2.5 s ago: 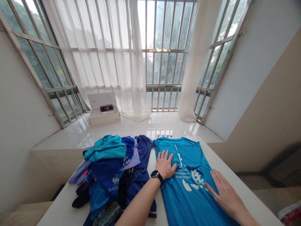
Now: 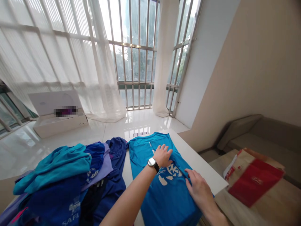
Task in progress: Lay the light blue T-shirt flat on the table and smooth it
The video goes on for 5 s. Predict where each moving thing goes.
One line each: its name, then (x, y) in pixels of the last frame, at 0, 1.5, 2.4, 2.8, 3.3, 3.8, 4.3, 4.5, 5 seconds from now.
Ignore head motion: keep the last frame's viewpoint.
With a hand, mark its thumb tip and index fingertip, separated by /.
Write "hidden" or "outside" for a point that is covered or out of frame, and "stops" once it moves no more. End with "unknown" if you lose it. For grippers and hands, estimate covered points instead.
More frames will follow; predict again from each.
light blue marathon T-shirt: (162, 176) (161, 172) (168, 179) stops
left hand: (172, 161)/(173, 152) (163, 152)/(161, 145) (155, 156)/(154, 148) (138, 148)/(139, 145) (135, 145)/(135, 145) (154, 157)/(151, 148) (154, 157)/(150, 148) (159, 156)/(156, 148) (174, 173)/(172, 166)
right hand: (188, 178)/(183, 171) (200, 196)/(199, 191) (169, 161)/(170, 154) (156, 148)/(156, 146) (158, 143)/(158, 144) (165, 146)/(161, 145) (161, 144)/(159, 144) (165, 141)/(162, 139) (177, 142)/(176, 143)

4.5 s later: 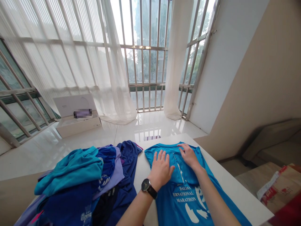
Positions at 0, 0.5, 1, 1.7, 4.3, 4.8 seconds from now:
light blue marathon T-shirt: (184, 191) (186, 192) (187, 191) (176, 177) (180, 180) (180, 180)
left hand: (175, 166)/(171, 155) (195, 189)/(191, 179) (186, 176)/(177, 163) (168, 159)/(161, 148) unknown
right hand: (181, 147)/(177, 145) (194, 149)/(193, 150) (191, 156)/(188, 152) (171, 153)/(173, 144) unknown

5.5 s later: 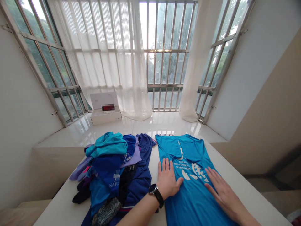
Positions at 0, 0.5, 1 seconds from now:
right hand: (205, 184)/(205, 170) (196, 174)/(200, 163) (195, 178)/(199, 166)

